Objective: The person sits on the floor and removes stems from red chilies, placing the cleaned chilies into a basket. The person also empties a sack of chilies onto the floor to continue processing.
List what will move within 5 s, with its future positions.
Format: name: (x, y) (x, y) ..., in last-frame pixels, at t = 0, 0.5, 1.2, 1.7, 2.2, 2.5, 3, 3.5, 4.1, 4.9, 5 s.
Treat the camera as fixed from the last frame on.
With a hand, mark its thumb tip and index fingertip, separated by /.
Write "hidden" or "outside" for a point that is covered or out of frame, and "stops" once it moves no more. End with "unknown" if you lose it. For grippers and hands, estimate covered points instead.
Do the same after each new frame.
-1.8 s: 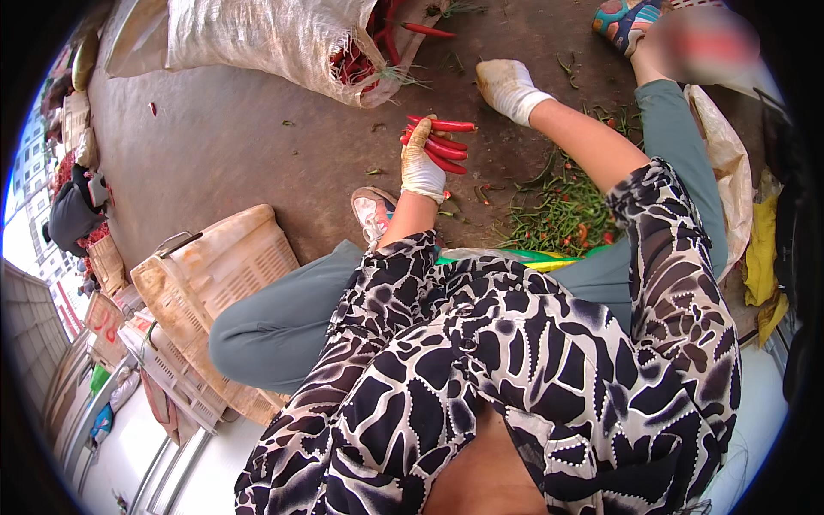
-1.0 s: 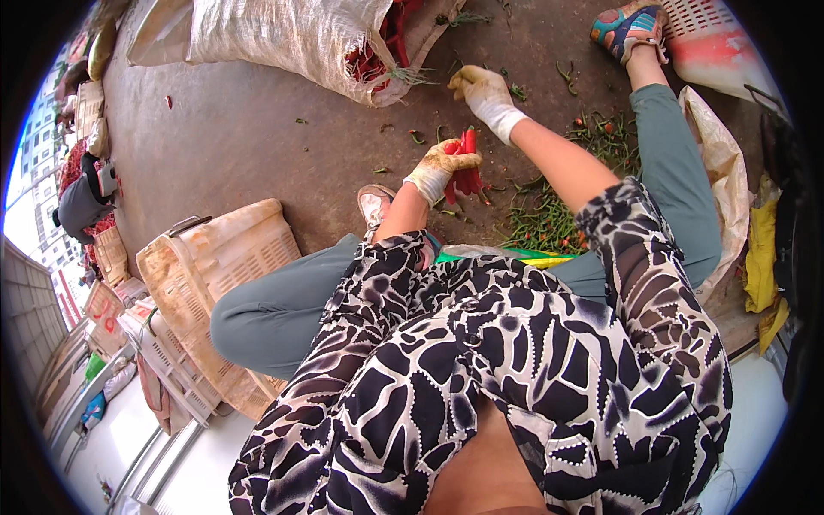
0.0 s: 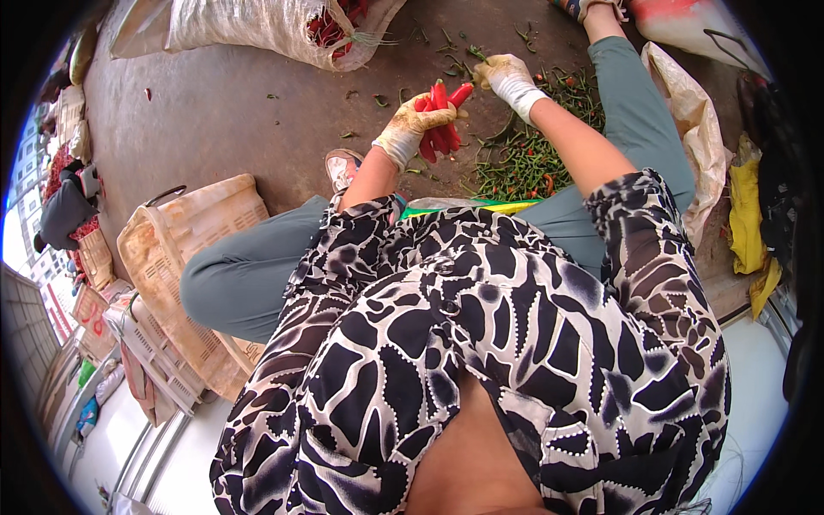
bunch of red chilies: (440, 120) (448, 98) (453, 133) (349, 121) (442, 139) (424, 153) (420, 154) (98, 272) hidden hidden hidden
left hand: (452, 111)/(455, 110) (470, 114)/(458, 101) (447, 135)/(450, 123) (353, 104)/(346, 106) (455, 136)/(457, 136) (444, 153)/(452, 150) (441, 166)/(447, 154) (103, 260)/(100, 251) (368, 72)/(385, 57) (393, 105)/(401, 70) (401, 106)/(405, 81)
right hand: (472, 79)/(477, 82) (461, 101)/(459, 87) (473, 144)/(472, 143) (429, 35)/(422, 23) (516, 150)/(505, 136) (453, 130)/(440, 114) (467, 129)/(469, 123) (503, 148)/(497, 137) outside (415, 108)/(416, 100) (408, 105)/(417, 99)

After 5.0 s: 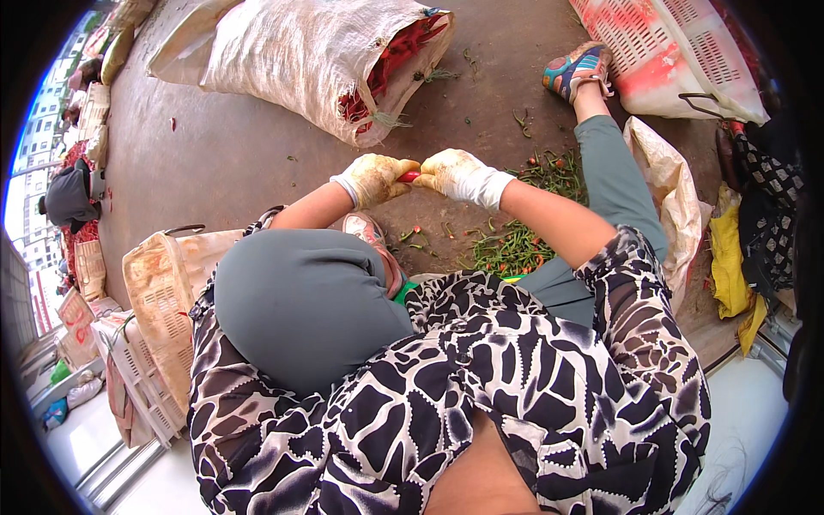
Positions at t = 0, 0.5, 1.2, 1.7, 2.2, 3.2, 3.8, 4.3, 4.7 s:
bunch of red chilies: (409, 176) (430, 196) (388, 169) (383, 176) (389, 181) (400, 204) (390, 182) (394, 189) (390, 177)
left hand: (411, 185)/(415, 162) (430, 198)/(433, 202) (403, 142)/(412, 144) (382, 144)/(386, 157) (398, 151)/(407, 157) (414, 188)/(412, 195) (399, 162)/(403, 168) (405, 168)/(414, 164) (403, 157)/(408, 154)
right hand: (417, 184)/(424, 179) (443, 161)/(451, 158) (426, 129)/(432, 136) (427, 78)/(425, 85) (415, 188)/(424, 201) (426, 212)/(428, 196) (444, 149)/(441, 166) (424, 69)/(422, 81) (479, 98)/(474, 108)

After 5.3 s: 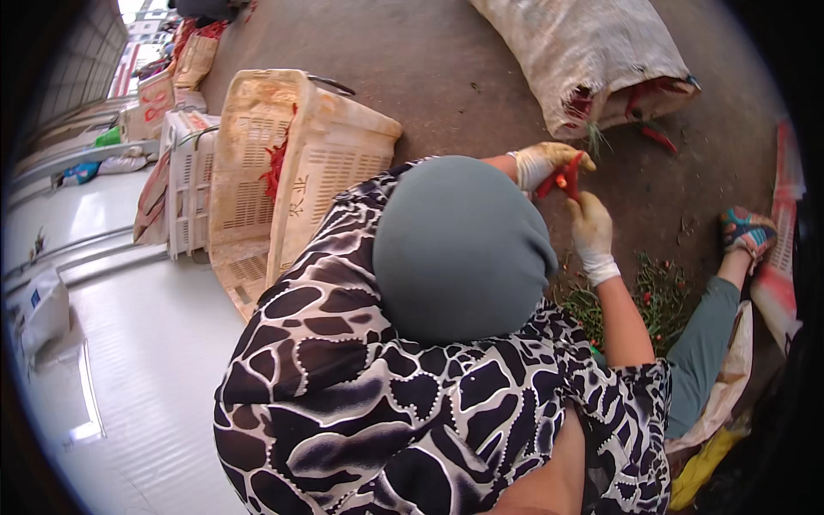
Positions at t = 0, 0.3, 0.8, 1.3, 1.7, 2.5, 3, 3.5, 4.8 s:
bunch of red chilies: (563, 178) (554, 181) (531, 185) (528, 196) (532, 198) (562, 187) (553, 178) (570, 199) (562, 182)
left hand: (582, 159)/(587, 169) (576, 179)/(572, 180) (554, 167)/(553, 174) (556, 190)/(563, 185) (552, 194)/(547, 196) (578, 193)/(578, 196) (573, 169)/(578, 174) (582, 216)/(586, 208) (576, 185)/(584, 187)
right hand: (569, 200)/(577, 205) (559, 205)/(568, 212) (627, 243)/(634, 246) (571, 187)/(577, 193) (635, 132)/(636, 127) (625, 161)/(624, 156) (592, 179)/(599, 181) (598, 187)/(598, 188) (642, 128)/(637, 132)

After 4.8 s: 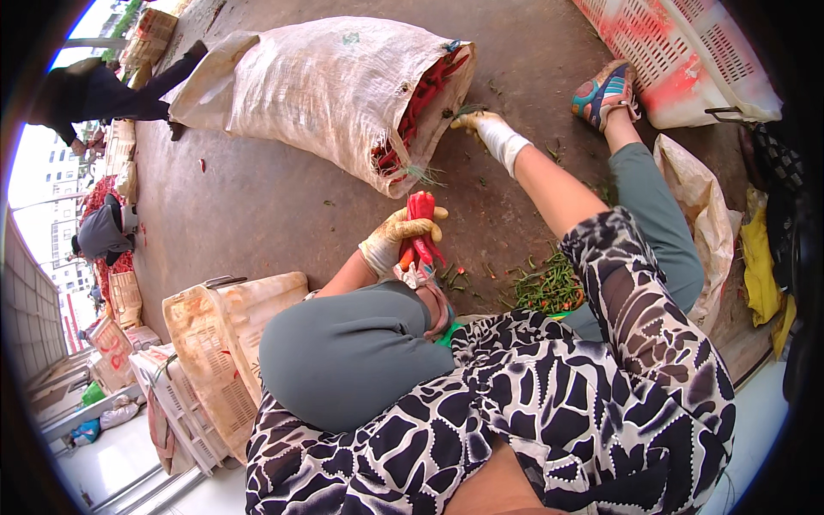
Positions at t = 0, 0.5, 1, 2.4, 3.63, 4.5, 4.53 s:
bunch of red chilies: (420, 229) (407, 224) (427, 222) (424, 221) (215, 419) hidden hidden
left hand: (428, 223)/(442, 214) (402, 207)/(416, 200) (432, 213)/(445, 200) (430, 213)/(439, 199) (203, 406)/(200, 405) (270, 343)/(263, 333) (273, 351)/(265, 343)
right hand: (457, 121)/(459, 127) (445, 161)/(449, 169) (452, 225)/(457, 227) (441, 246)/(442, 258) (555, 248)/(555, 245) (534, 238)/(537, 242) (535, 238)/(537, 242)

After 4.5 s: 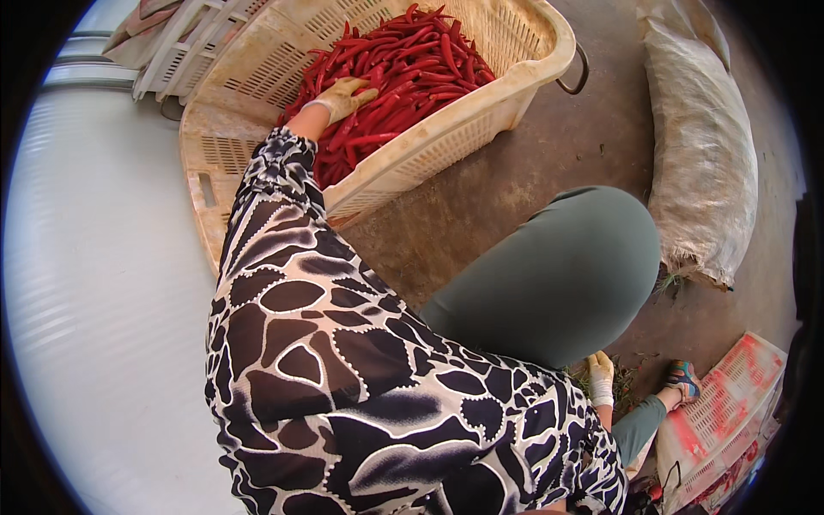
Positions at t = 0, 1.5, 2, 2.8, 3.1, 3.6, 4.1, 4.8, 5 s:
bunch of red chilies: hidden hidden (640, 344) (618, 377) (610, 373) (631, 361) (597, 353) (622, 299) (613, 322)
left hand: (374, 101)/(375, 85) outside (674, 339)/(674, 331) (660, 222)/(669, 244) (658, 242)/(663, 256) (631, 362)/(625, 355) (606, 349)/(605, 339) (621, 300)/(618, 296) (627, 305)/(619, 309)
right hand: (588, 354)/(583, 356) (694, 289)/(687, 275) (657, 322)/(653, 318) (615, 374)/(608, 367) (610, 367)/(602, 363) (624, 361)/(621, 356) (594, 360)/(593, 357) (618, 293)/(618, 292) (609, 311)/(606, 309)

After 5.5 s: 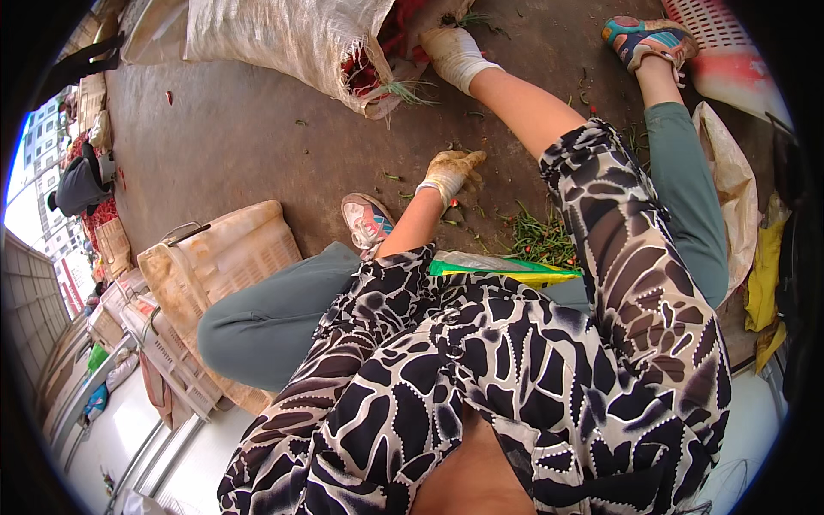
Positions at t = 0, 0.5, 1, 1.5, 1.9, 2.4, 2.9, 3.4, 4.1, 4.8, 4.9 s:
white woven sack of chilies: (283, 32) (283, 32) (283, 32) (283, 32) (283, 32) (283, 32) (283, 32) (283, 32) (283, 32) outside outside
bunch of red chilies: (485, 125) (485, 109) (480, 86) (476, 100) (472, 112) (493, 149) (141, 180) hidden hidden hidden hidden
left hand: (472, 151)/(472, 159) (476, 125)/(478, 135) (470, 141)/(457, 151) (474, 166)/(475, 151) (440, 94)/(448, 90) (458, 110)/(457, 118) (505, 181)/(503, 158) (485, 162)/(487, 147) (238, 62)/(235, 61) (254, 41)/(259, 61) (253, 39)/(257, 60)
right hand: (439, 51)/(435, 48) (476, 94)/(464, 87) (479, 60)/(477, 59) outside (463, 124)/(461, 111) (470, 147)/(474, 146) (108, 193)/(118, 173) (368, 132)/(377, 132) (457, 50)/(469, 49) (441, 29)/(444, 1) (435, 29)/(437, 1)

